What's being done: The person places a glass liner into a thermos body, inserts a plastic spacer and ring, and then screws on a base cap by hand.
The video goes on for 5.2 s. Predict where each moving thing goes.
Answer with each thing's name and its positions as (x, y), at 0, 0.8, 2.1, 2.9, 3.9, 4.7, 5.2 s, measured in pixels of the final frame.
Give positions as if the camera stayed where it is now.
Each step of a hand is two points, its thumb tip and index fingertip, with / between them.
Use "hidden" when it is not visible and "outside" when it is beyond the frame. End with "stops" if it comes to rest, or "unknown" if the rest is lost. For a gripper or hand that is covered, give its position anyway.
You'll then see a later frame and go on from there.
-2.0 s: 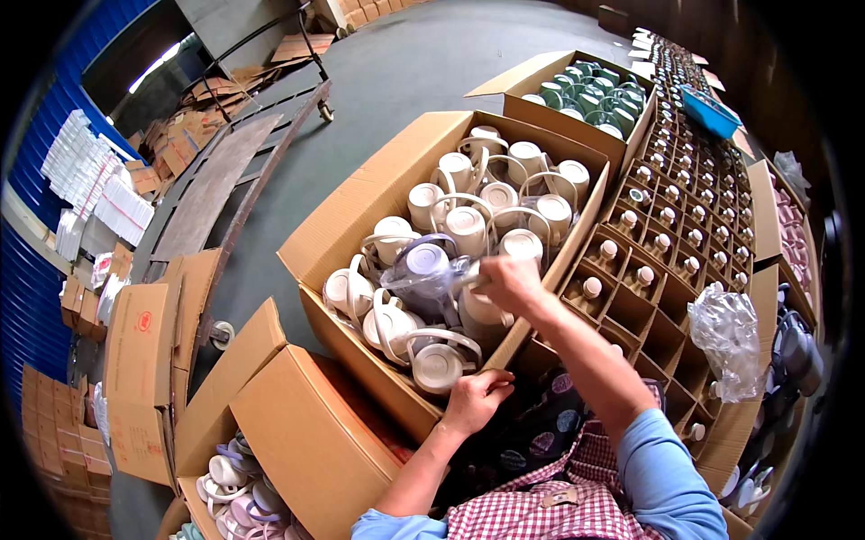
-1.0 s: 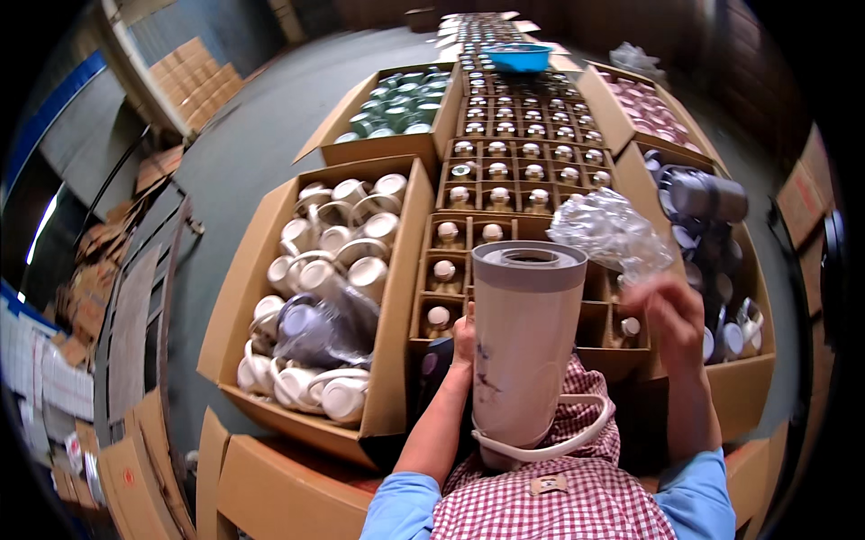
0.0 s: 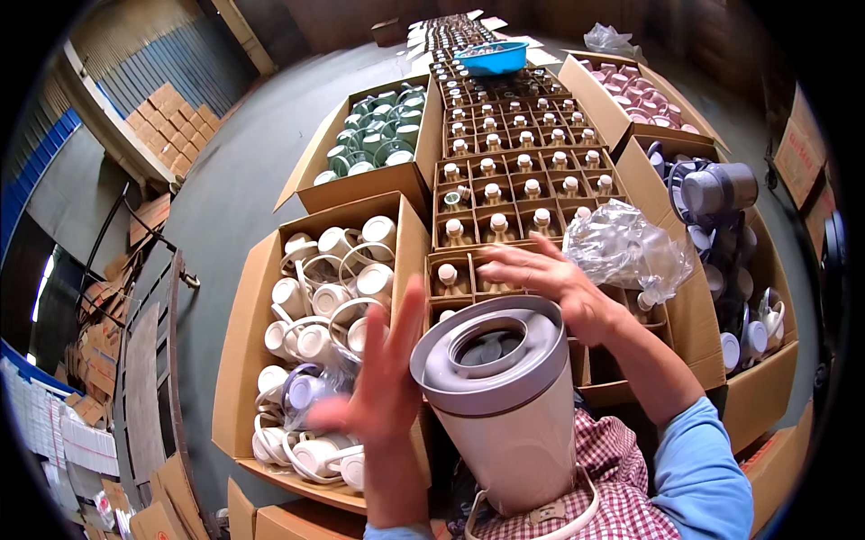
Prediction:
grey base cap: (489, 351) (316, 312) (313, 421) (379, 311) (502, 345) (492, 348) (486, 348)
silver glass liner: hidden (515, 376) (494, 371) (476, 401) hidden hidden hidden
left hand: (313, 419)/(369, 300) (239, 350)/(266, 310) (409, 386)/(429, 387) (320, 333)/(333, 297) (521, 408)/(507, 359) (507, 419)/(493, 374) (408, 407)/(451, 349)
right hand: (553, 349)/(484, 271) (484, 363)/(479, 356) (516, 295)/(459, 248) (513, 408)/(470, 381) (522, 295)/(499, 311) (526, 298)/(498, 311) (535, 273)/(500, 279)

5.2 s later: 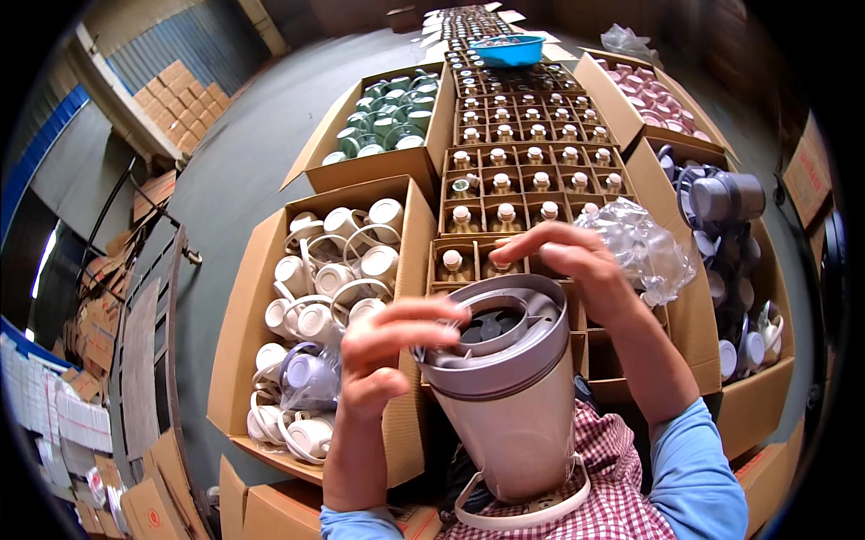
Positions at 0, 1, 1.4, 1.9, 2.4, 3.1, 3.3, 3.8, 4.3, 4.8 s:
cream thermos body: (514, 425) (514, 425) (514, 425) (514, 425) (514, 425) (514, 425) (514, 425) (517, 448) (530, 501) (538, 455)
grey base cap: (493, 331) (499, 329) (517, 315) (487, 333) (511, 322) (509, 319) (479, 339) (501, 361) (510, 519) (554, 384)
left hand: (413, 385)/(458, 330) (459, 386)/(473, 331) (531, 350)/(501, 333) (473, 376)/(480, 350) (546, 362)/(525, 342) (557, 363)/(545, 329) (477, 391)/(480, 354) (433, 323)/(474, 314) (570, 354)/(583, 371) (479, 396)/(490, 412)
right hand: (546, 259)/(511, 264) (506, 288)/(495, 310) (524, 262)/(518, 296) (547, 266)/(499, 297) (558, 241)/(500, 280) (567, 247)/(520, 285) (550, 277)/(512, 310) (553, 335)/(529, 342) (562, 486)/(514, 504) (552, 372)/(553, 348)

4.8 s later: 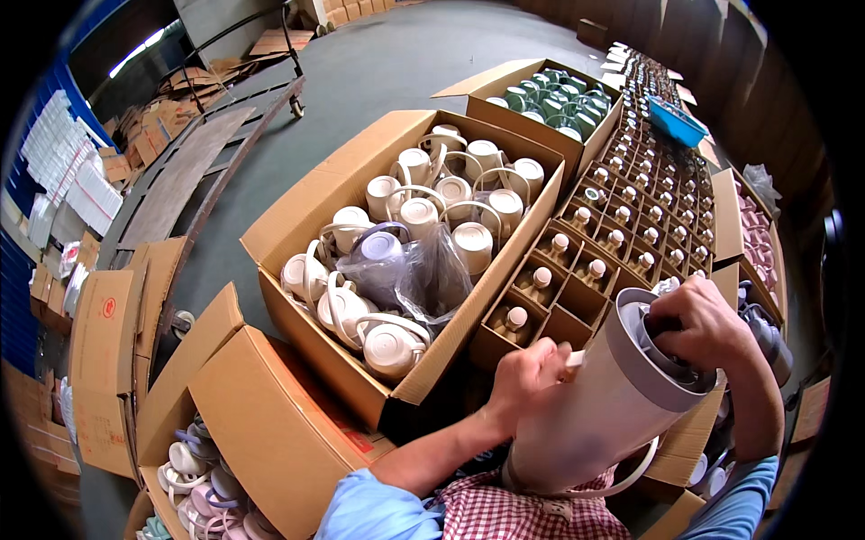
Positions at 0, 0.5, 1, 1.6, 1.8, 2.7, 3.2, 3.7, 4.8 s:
cream thermos body: (588, 421) (594, 390) (594, 390) (594, 390) (594, 390) (576, 359) (749, 381) (761, 467) hidden
grey base cap: (660, 348) (643, 304) (643, 304) (643, 304) (643, 304) (614, 234) (798, 338) hidden hidden
clear plastic bag: (439, 277) (420, 271) (429, 264) (494, 262) (556, 267) (573, 269) (773, 362) (777, 458) hidden
left hand: (568, 345)/(558, 368) (472, 277)/(456, 289) (479, 254)/(465, 264) (558, 291)/(549, 281) (544, 283)/(555, 229) (530, 341)/(550, 338) (717, 381)/(702, 378) (661, 408)/(660, 405) (685, 396)/(676, 413)
right hand: (655, 343)/(657, 330) (655, 255)/(651, 255) (543, 259)/(533, 260) (551, 250)/(541, 249) (593, 260)/(584, 260) (590, 515)/(587, 485) (648, 489)/(653, 485) (766, 464)/(763, 471) unknown

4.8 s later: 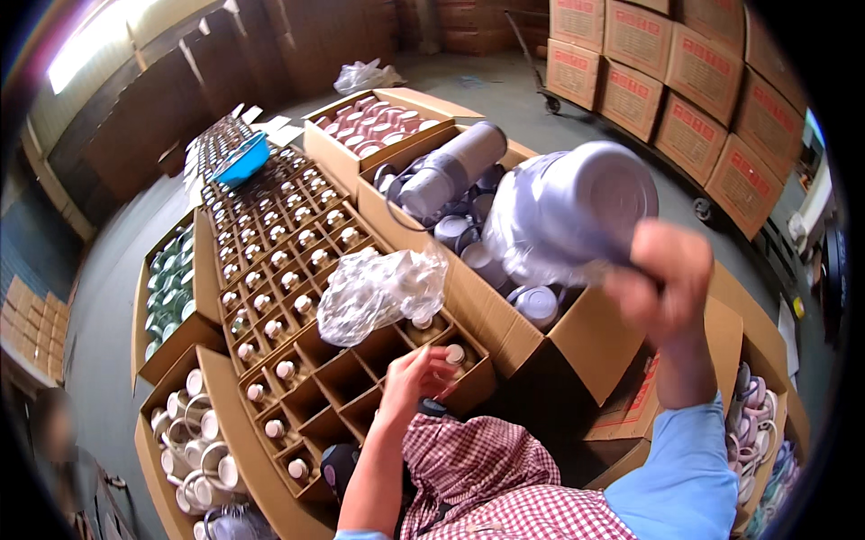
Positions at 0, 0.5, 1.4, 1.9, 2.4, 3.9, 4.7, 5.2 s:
purple thermos body: (581, 209) (345, 428) (348, 476) (305, 489) (277, 513) (298, 499) stops
purple base cap: hidden (269, 345) (283, 413) (245, 444) (214, 464) (202, 480) (176, 493) (189, 447)
silver glass liner: hidden hidden hidden hidden hidden (147, 457) (215, 466) (235, 467)
clear plastic bag: (530, 229) (295, 399) (221, 410) (194, 393) stops
left hand: (420, 346)/(442, 351) (302, 394)/(339, 373) (262, 427)/(300, 402) (204, 450)/(226, 403) (175, 490)/(186, 421) (208, 463)/(210, 434) (182, 473)/(194, 434) (178, 473)/(171, 457)
right hand: (601, 280)/(630, 284) (362, 430)/(340, 362) (264, 391)/(264, 382) (214, 437)/(222, 443) (188, 405)/(190, 419) (199, 442)/(150, 437) (261, 457)/(220, 436) (263, 473)/(262, 442)

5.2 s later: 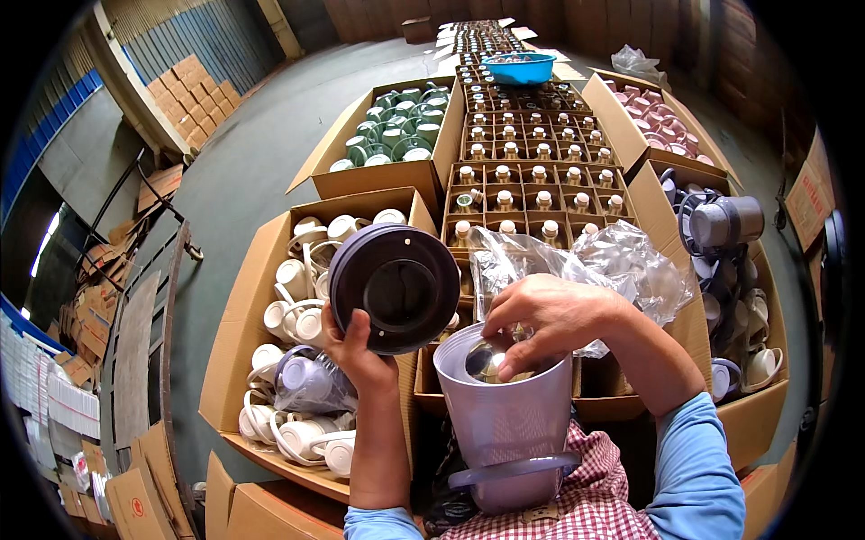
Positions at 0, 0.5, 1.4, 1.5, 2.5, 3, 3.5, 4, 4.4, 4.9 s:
purple base cap: (393, 289) (500, 323) (508, 335) (504, 336) (506, 332) (498, 332) (476, 338) (496, 332) (505, 330) (505, 331)
silver glass liner: (500, 359) (525, 370) hidden hidden hidden hidden hidden hidden hidden hidden
left hand: (360, 310)/(348, 284) (483, 365)/(473, 310) (498, 389)/(495, 344) (488, 389)/(487, 343) (485, 367)/(494, 318) (505, 372)/(489, 336) (451, 372)/(464, 336) (479, 360)/(484, 341) (515, 362)/(510, 333) (521, 360)/(513, 337)
right hand: (502, 378)/(501, 340) (533, 241)/(509, 271) (536, 284)/(521, 308) (535, 283)/(518, 309) (548, 255)/(505, 294) (523, 287)/(511, 311) (499, 304)/(493, 323) (533, 268)/(503, 296) (546, 258)/(509, 297) (531, 266)/(515, 300)

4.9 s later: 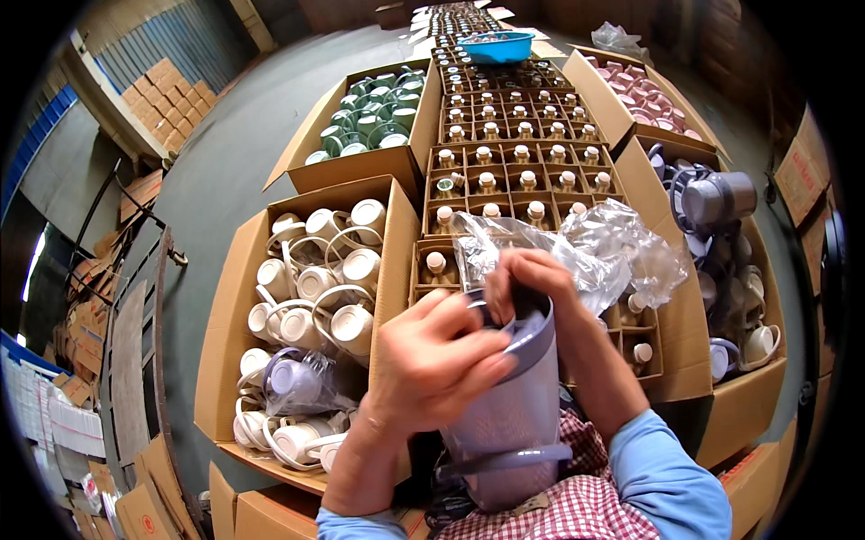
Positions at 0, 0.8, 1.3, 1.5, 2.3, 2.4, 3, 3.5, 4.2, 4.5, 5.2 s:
purple thermos body: (504, 425) (504, 425) (504, 425) (503, 447) (482, 427) (484, 421) (503, 409) (487, 428) (495, 405) (416, 438) (249, 427)
purple base cap: (492, 332) (483, 339) (478, 364) (490, 373) (460, 350) (464, 346) (493, 323) (458, 331) (411, 339) (332, 354) hidden
clear plastic bag: (524, 246) (524, 246) (524, 246) (524, 246) (512, 274) (513, 268) (477, 277) (488, 293) (486, 378) (410, 389) (278, 439)
left hand: (511, 368)/(501, 341) (502, 374)/(498, 347) (393, 331)/(428, 314) (472, 354)/(506, 345) (406, 410)/(415, 397) (406, 407)/(418, 395) (401, 300)/(403, 302) (403, 398)/(414, 392) (470, 462)/(445, 433) (433, 425)/(362, 413) (307, 400)/(302, 387)
right hand: (518, 260)/(502, 296) (508, 271)/(500, 300) (515, 329)/(507, 341) (511, 376)/(488, 359) (464, 207)/(472, 206) (463, 212)/(476, 209) (560, 275)/(558, 272) (598, 484)/(561, 450) (610, 479)/(595, 478) outside/(538, 535) (224, 371)/(224, 387)

